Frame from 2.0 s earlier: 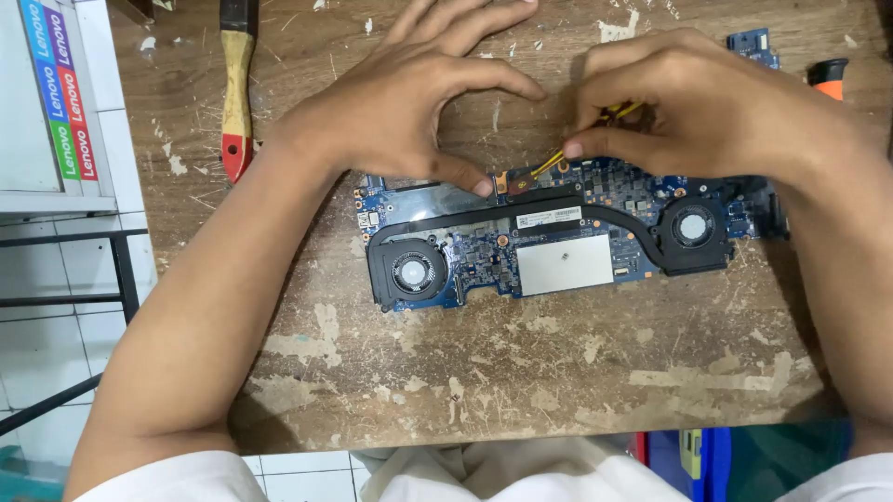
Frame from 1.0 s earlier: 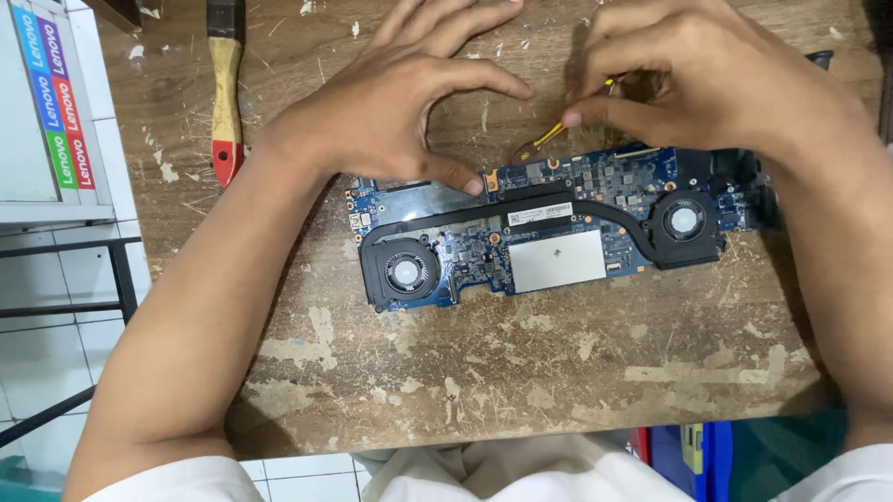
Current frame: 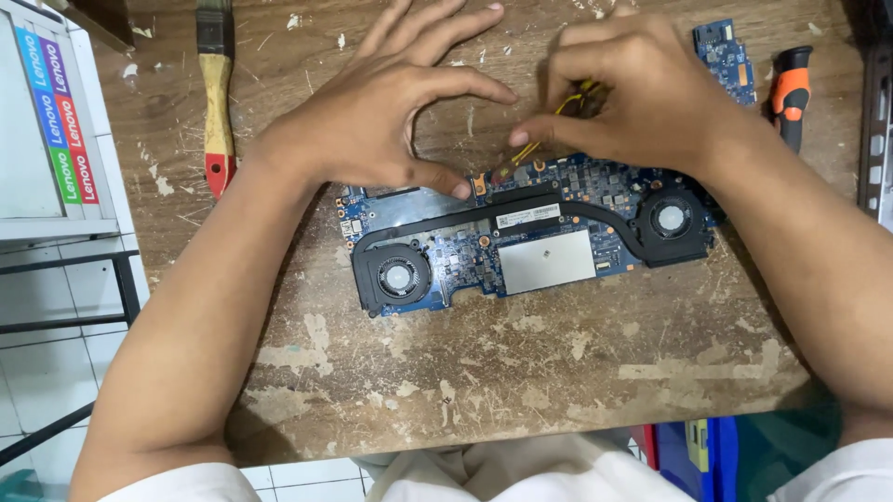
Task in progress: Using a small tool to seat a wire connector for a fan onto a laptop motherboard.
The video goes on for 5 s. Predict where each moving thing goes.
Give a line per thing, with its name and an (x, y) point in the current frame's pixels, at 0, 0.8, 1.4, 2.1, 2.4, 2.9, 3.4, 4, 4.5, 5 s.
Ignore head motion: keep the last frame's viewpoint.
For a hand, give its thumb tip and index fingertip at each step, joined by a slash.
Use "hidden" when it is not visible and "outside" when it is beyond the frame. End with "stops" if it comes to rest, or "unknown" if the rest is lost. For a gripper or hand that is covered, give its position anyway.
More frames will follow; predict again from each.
yellow toothbrush: (567, 105) (546, 123) (547, 110) (554, 116) (568, 104) (565, 108) (571, 112) (590, 101) (596, 93) (597, 92)
left hand: (472, 205)/(509, 104) (465, 205)/(511, 103) (458, 219)/(508, 105) (461, 220)/(510, 106) (465, 221)/(511, 103) (463, 217)/(509, 104) stops
right hand: (508, 141)/(558, 120) (492, 169)/(537, 137) (486, 145)/(542, 122) (496, 160)/(546, 130) (510, 149)/(547, 123) (508, 156)/(554, 127) (513, 160)/(552, 134) (535, 152)/(577, 122) (541, 146)/(580, 120) (546, 144)/(584, 115)

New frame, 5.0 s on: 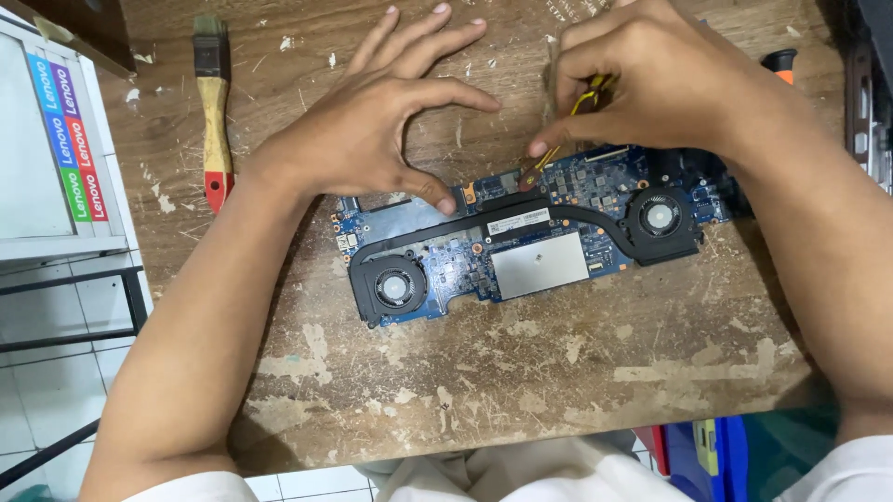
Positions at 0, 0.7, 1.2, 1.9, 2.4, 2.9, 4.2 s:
yellow toothbrush: (582, 100) (592, 91) (578, 107) (593, 93) (605, 73) (608, 64) (602, 75)
right hand: (534, 152)/(571, 123) (547, 148)/(581, 113) (532, 167)/(568, 133) (544, 142)/(587, 113) (549, 126)/(600, 96) (553, 114)/(600, 88) (543, 130)/(590, 102)

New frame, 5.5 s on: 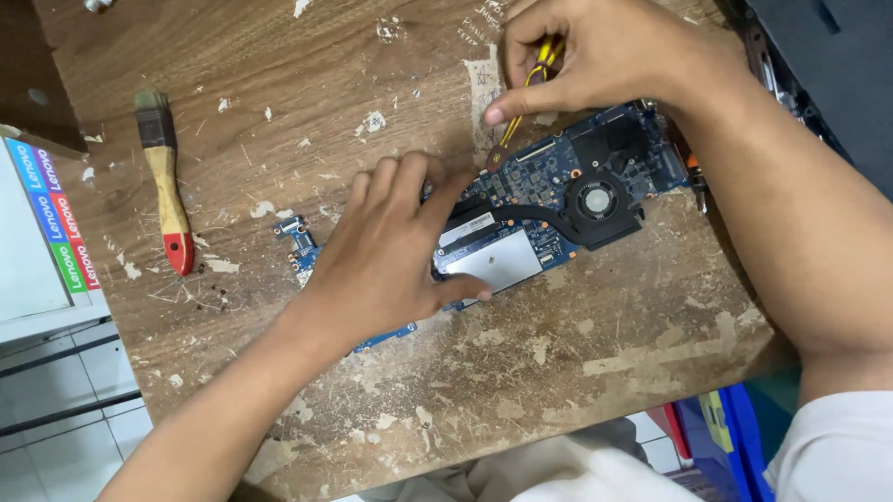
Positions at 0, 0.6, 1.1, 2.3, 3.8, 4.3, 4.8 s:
yellow toothbrush: (537, 71) (537, 81) (518, 131) (518, 112) (552, 189) (547, 190) (542, 180)
blue laptop motherboard with two fans: (479, 230) (462, 256) (463, 256) stops
left hand: (488, 300)/(475, 168) (451, 329)/(472, 185) (448, 325)/(461, 195) (454, 321)/(471, 199) (517, 289)/(453, 211) stops
right hand: (492, 123)/(531, 95) (483, 108)/(539, 92) (475, 141)/(549, 108) (472, 116)/(510, 116) (570, 184)/(542, 184) (557, 191)/(533, 185) (551, 170)/(528, 178)

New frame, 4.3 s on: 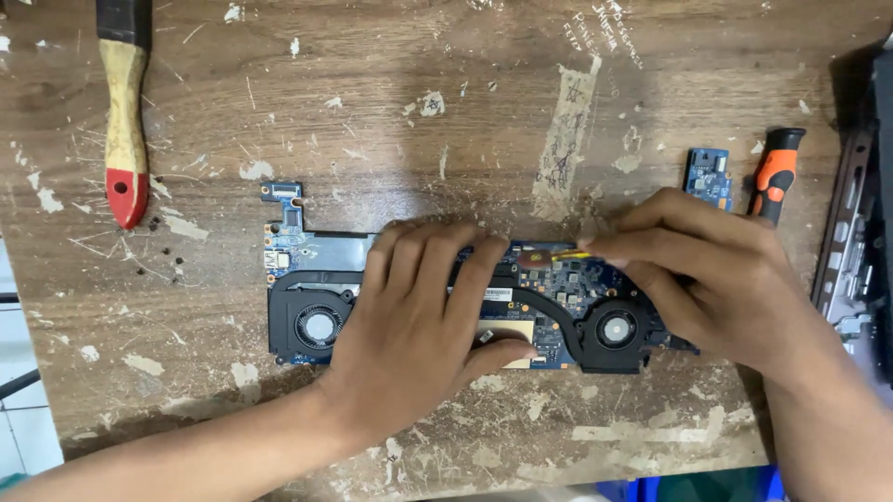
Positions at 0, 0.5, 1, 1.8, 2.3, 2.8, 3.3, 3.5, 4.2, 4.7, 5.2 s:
right hand: (617, 256)/(593, 242) (617, 229)/(590, 232) (609, 249)/(585, 246) (603, 269)/(578, 263) (606, 250)/(583, 245) (614, 241)/(589, 235) (608, 261)/(583, 252) (603, 262)/(577, 256) (606, 256)/(587, 247) (600, 265)/(575, 256) (600, 255)/(570, 245)

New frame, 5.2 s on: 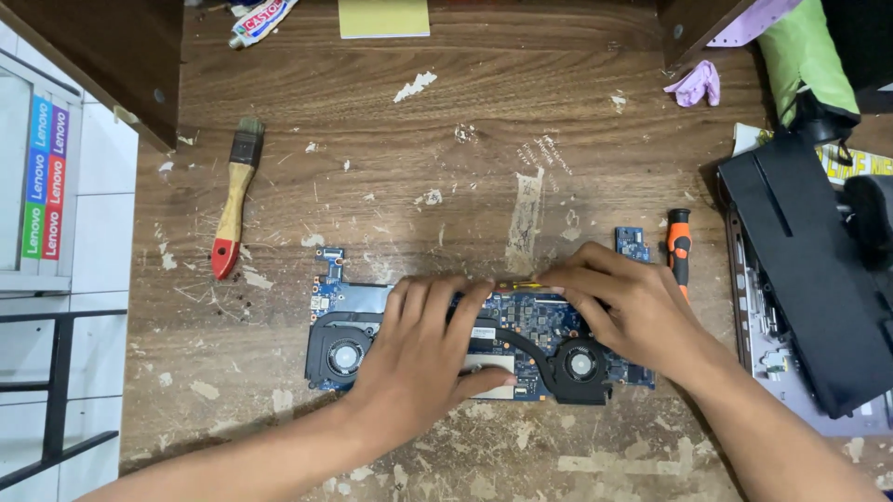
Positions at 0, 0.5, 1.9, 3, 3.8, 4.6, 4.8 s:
yellow toothbrush: (561, 286) (561, 291) (563, 295) (566, 282) (564, 294) (577, 277) (566, 292)
left hand: (519, 381)/(483, 283) (513, 380)/(487, 287) (519, 368)/(493, 285) stops
right hand: (562, 287)/(540, 281) (564, 293)/(545, 286) (564, 295)/(543, 293) (571, 283)/(549, 278) (554, 295)/(542, 292) (568, 277)/(560, 274) (558, 293)/(548, 290)

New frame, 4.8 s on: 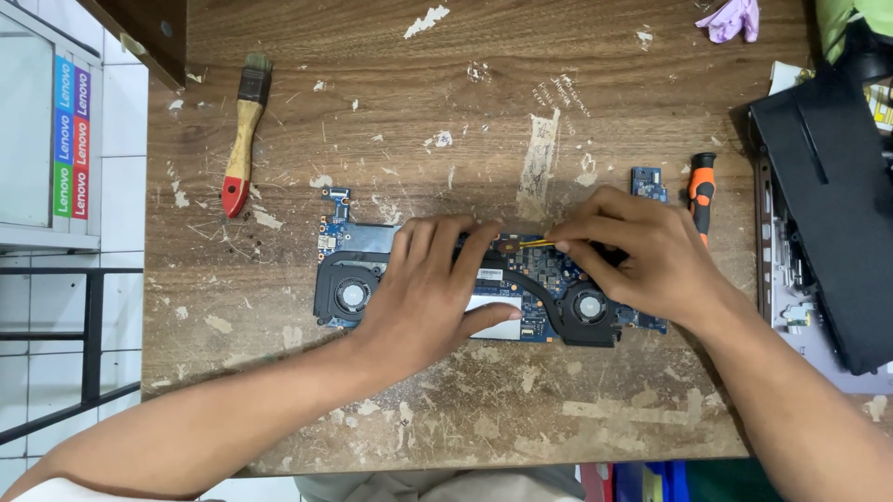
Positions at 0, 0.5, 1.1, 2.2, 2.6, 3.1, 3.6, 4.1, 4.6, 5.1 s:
yellow toothbrush: (571, 240) (571, 231) (566, 239) (570, 230) (585, 219) (583, 225) (568, 234) (573, 225) (572, 234) (586, 223)
right hand: (562, 241)/(552, 238) (563, 230)/(554, 226) (562, 239)/(553, 239) (565, 231)/(556, 230) (580, 214)/(570, 214) (582, 221)/(568, 217) (564, 228)/(550, 227) (572, 221)/(558, 219) (570, 228)/(558, 227) (579, 223)/(569, 217)

